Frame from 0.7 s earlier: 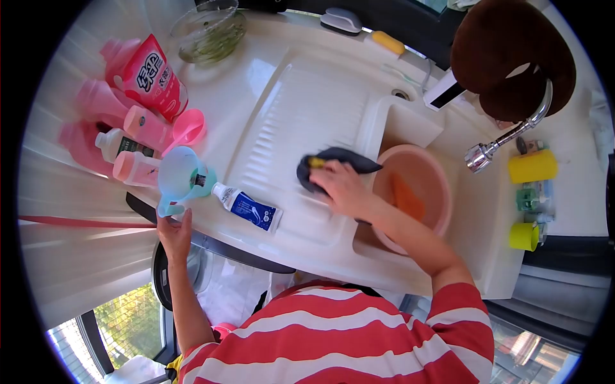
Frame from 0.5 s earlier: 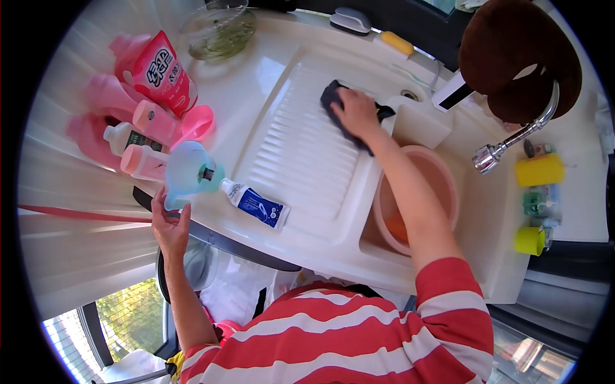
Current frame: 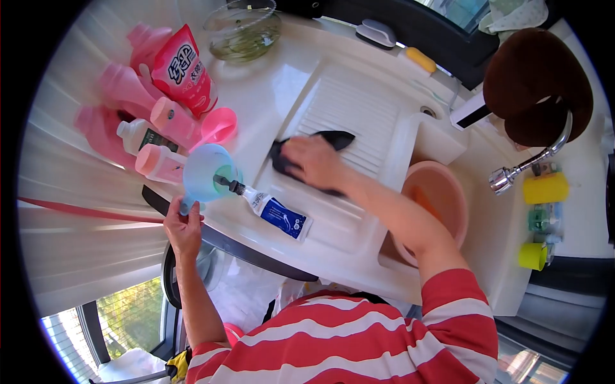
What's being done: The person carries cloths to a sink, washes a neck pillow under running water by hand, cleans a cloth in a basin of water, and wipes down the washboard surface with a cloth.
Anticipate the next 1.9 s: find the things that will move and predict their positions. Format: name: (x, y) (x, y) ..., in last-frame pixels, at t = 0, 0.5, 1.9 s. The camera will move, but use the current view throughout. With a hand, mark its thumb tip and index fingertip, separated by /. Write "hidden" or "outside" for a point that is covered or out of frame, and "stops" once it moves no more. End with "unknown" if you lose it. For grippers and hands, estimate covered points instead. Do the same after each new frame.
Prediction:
dark gray cloth: (307, 158) (374, 125) (352, 148)
light blue plastic cup: (210, 175) (217, 168) (264, 113)
left hand: (196, 202)/(191, 198) (197, 202)/(196, 200) (245, 136)/(243, 136)
right hand: (290, 169)/(288, 156) (358, 116)/(363, 108) (335, 158)/(328, 145)

